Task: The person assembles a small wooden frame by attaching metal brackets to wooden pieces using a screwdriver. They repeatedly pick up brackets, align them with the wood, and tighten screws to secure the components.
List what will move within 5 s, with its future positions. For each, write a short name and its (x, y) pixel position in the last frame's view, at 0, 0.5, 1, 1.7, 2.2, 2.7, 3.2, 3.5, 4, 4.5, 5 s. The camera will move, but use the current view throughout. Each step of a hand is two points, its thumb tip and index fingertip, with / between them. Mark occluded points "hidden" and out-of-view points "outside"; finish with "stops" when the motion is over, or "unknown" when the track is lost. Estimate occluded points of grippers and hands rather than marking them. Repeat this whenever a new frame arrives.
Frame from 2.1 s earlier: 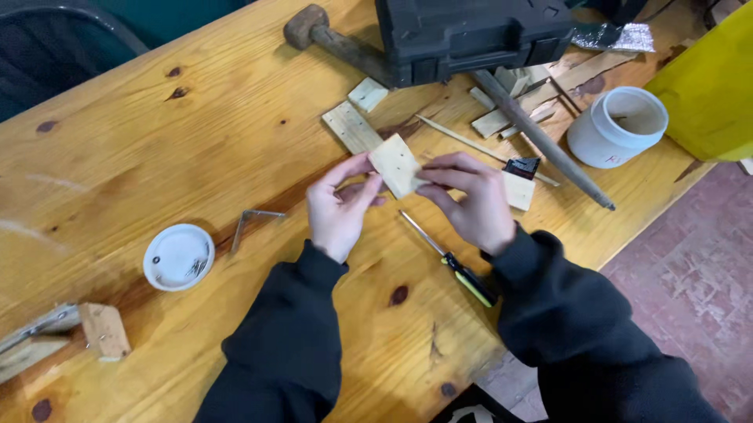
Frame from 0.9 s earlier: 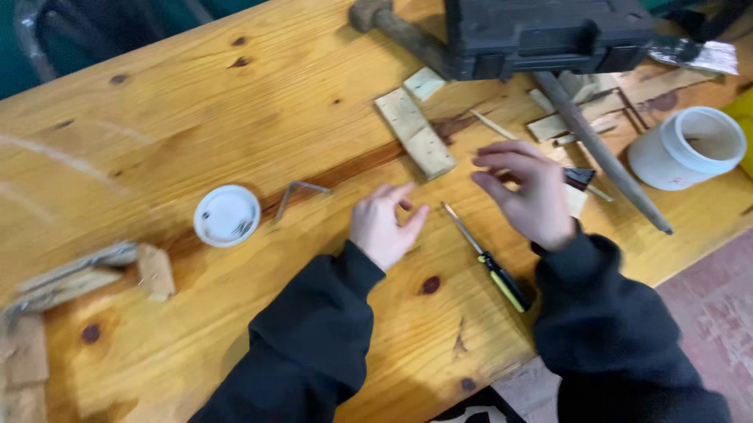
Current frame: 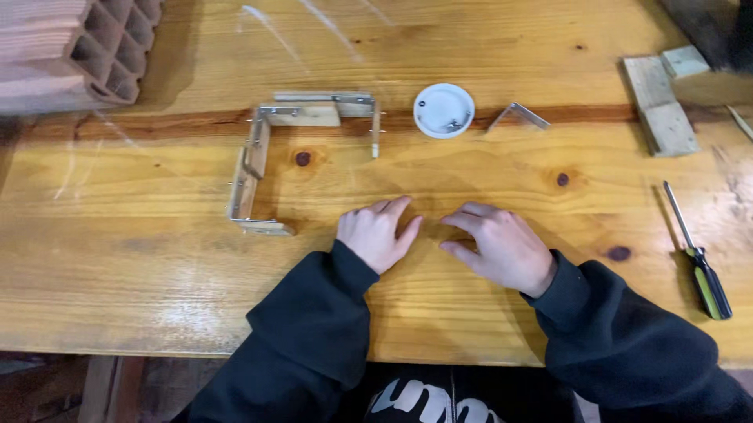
L-shaped wooden corner piece with bracket: (244, 197) (244, 197) (244, 197) (245, 194) (233, 206) (457, 161) (537, 177) (540, 175) (548, 173) stops
black and yellow screwdriver: (694, 251) (694, 251) (694, 251) (694, 251) (694, 251) (694, 251) (694, 251) (694, 251) (694, 251) (693, 256) (663, 263)
left hand: (417, 223)/(409, 202) (405, 234)/(392, 219) (271, 226)/(263, 223) (241, 204)/(235, 214) (235, 220)/(237, 233) (452, 176)/(436, 189) (528, 181)/(510, 181) (533, 171)/(515, 162) (631, 237)/(643, 208) (649, 301)/(652, 248) (640, 271)/(641, 239)
right hand: (454, 250)/(450, 230) (403, 213)/(395, 208) (356, 216)/(347, 216) (278, 239)/(270, 228) (285, 247)/(271, 241) (461, 246)/(465, 221) (506, 235)/(518, 218) (496, 226)/(508, 208) (568, 258)/(572, 252) (689, 266)/(733, 252) (685, 272)/(681, 254)

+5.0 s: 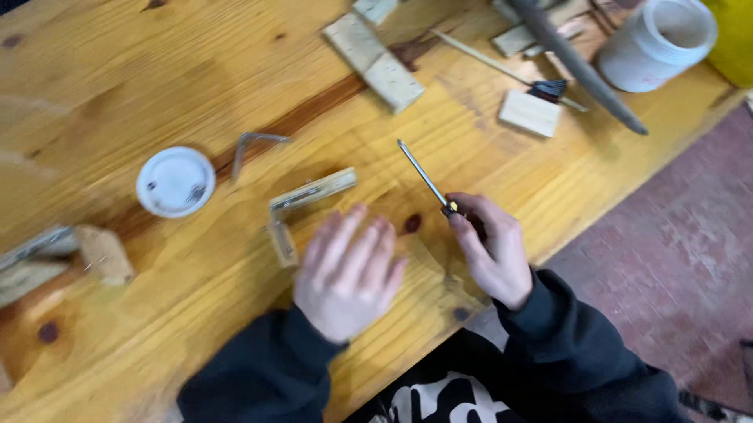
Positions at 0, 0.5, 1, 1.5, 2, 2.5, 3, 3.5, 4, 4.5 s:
L-shaped wooden corner piece with bracket: (294, 200) (298, 201) (283, 223) (268, 228) (270, 221) (268, 219) (269, 218) (267, 216) (265, 217) (246, 209)
black and yellow screwdriver: (448, 207) (385, 255) (368, 264) (359, 268) (359, 250) (355, 248) (354, 249) (355, 245) (356, 245) (350, 230)
small metal screw: (318, 191) (318, 192) (302, 213) (282, 222) (280, 217) (276, 217) (277, 216) (274, 215) (272, 215) (253, 208)
left hand: (407, 256)/(392, 227) (304, 215)/(304, 191) (281, 233)/(280, 216) (274, 234)/(269, 218) (273, 232)/(268, 218) (271, 230)/(267, 215) (272, 230)/(268, 217) (269, 230)/(263, 214) (268, 230)/(263, 215) (248, 221)/(241, 205)
right hand: (454, 218)/(445, 201) (387, 272)/(376, 253) (373, 278)/(355, 261) (363, 277)/(344, 265) (355, 265)/(343, 244) (355, 266)/(345, 247) (350, 260)/(345, 246) (355, 259)/(352, 243) (357, 258)/(352, 244) (354, 236)/(358, 253)

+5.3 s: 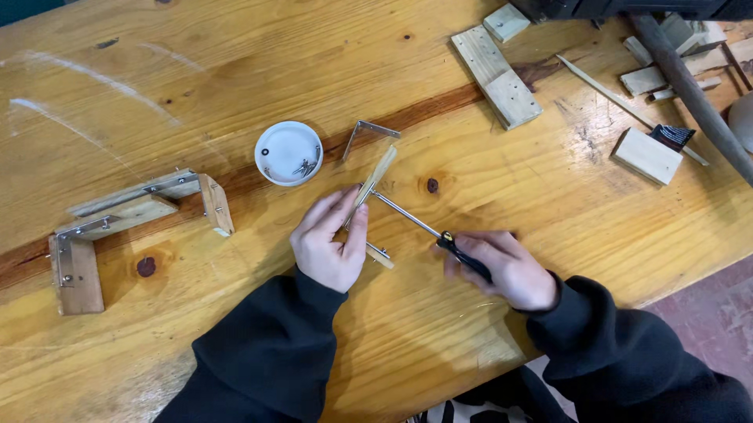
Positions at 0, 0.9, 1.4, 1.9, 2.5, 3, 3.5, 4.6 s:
right hand: (461, 242)/(449, 270) (447, 256)/(444, 229) (458, 246)/(446, 234) (456, 246)/(445, 249) (459, 247)/(448, 250) (457, 249)/(449, 235) (460, 243)/(446, 249) (448, 252)/(452, 230)

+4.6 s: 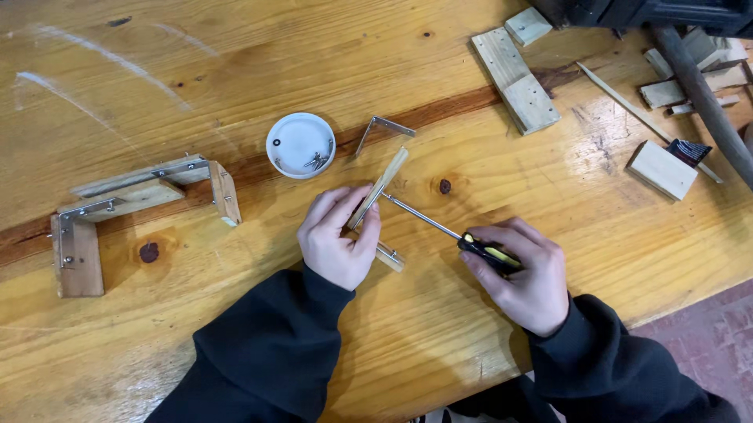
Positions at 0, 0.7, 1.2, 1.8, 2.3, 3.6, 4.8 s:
L-shaped wooden corner piece with bracket: (372, 199) (371, 199) (371, 197) (374, 197) (377, 196) (372, 199) (311, 257)
black and yellow screwdriver: (465, 241) (460, 246) (457, 246) (461, 246) (463, 249) (559, 219) (363, 248)
left hand: (377, 202)/(377, 184) (376, 202)/(378, 183) (374, 202)/(375, 185) (376, 203)/(375, 186) (379, 203)/(375, 187) (368, 202)/(360, 185) (318, 260)/(316, 244)
right hand: (460, 254)/(465, 232) (471, 250)/(463, 263) (463, 258)/(462, 249) (457, 261)/(466, 237) (454, 262)/(463, 241) (506, 227)/(515, 207) (390, 190)/(396, 193)

